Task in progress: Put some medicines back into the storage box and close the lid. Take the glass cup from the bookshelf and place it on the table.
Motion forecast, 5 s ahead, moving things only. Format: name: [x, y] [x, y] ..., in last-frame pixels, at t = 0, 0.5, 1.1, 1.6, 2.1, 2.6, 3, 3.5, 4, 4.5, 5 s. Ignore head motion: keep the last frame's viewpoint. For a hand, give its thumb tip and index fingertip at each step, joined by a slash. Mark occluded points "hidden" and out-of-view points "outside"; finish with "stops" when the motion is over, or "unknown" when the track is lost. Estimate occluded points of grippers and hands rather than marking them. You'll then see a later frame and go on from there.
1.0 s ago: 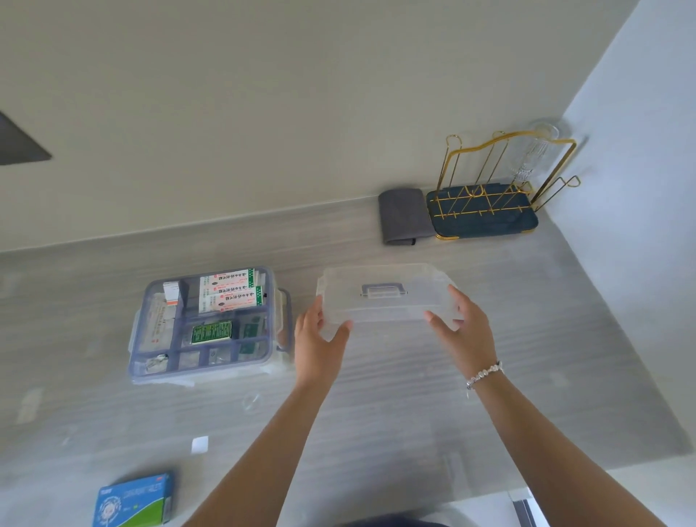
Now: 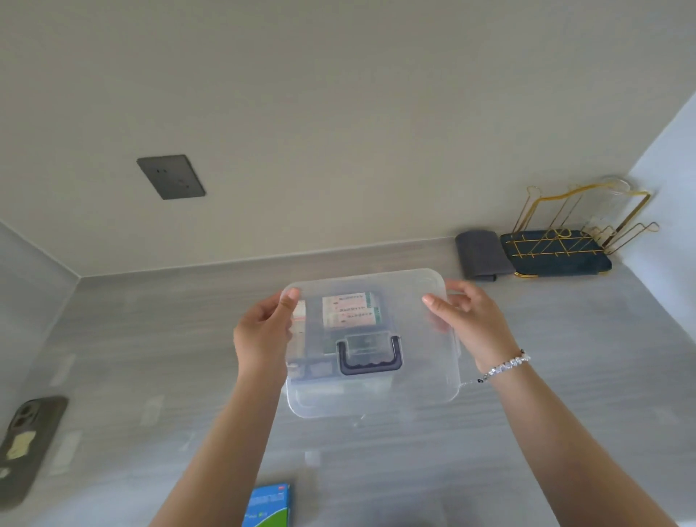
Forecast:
clear plastic lid with handle: [370, 343] [335, 335] [335, 338] [335, 337] [336, 337] [328, 272] [323, 255] [315, 252] stops
clear medicine storage box: [343, 353] [343, 353] [343, 353] [334, 344] [336, 343] [329, 288] [323, 270] [318, 282] stops
left hand: [294, 288]/[294, 296] [284, 315]/[277, 304] [277, 319]/[280, 314] [279, 326]/[281, 336] [282, 331]/[264, 321] [281, 271]/[267, 267] [277, 252]/[267, 248] [268, 248]/[270, 242] [138, 262]/[161, 248] unknown
right hand: [424, 296]/[436, 281] [380, 305]/[393, 297] [379, 309]/[387, 301] [378, 313]/[390, 313] [384, 325]/[401, 308] [368, 262]/[380, 247] [362, 244]/[375, 230] [343, 246]/[351, 232] [226, 248]/[204, 228] unknown

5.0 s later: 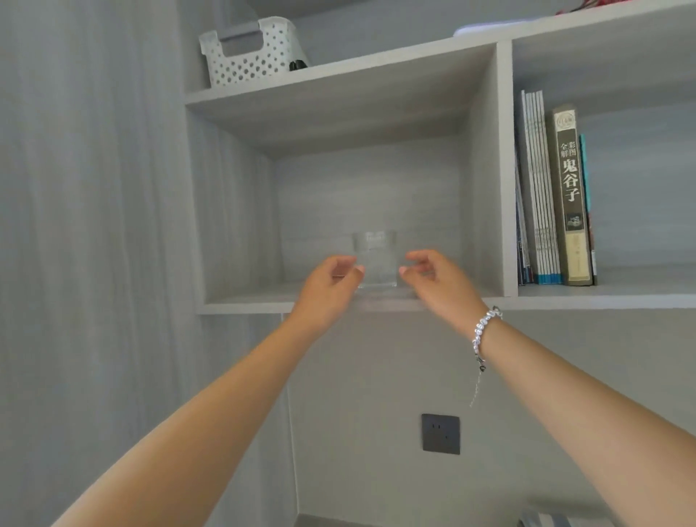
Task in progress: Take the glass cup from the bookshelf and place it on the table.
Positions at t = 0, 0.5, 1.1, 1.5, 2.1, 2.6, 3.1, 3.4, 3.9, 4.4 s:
ribbed glass cup: [376, 260] [377, 260] [388, 252] [548, 334] outside outside outside outside outside outside
left hand: [359, 263]/[359, 259] [368, 232]/[376, 240] [378, 216]/[392, 224] [548, 277]/[568, 276] outside outside outside outside outside outside
right hand: [400, 265]/[404, 253] [380, 227]/[376, 237] [397, 213]/[384, 224] [636, 285]/[578, 273] outside outside outside outside outside outside

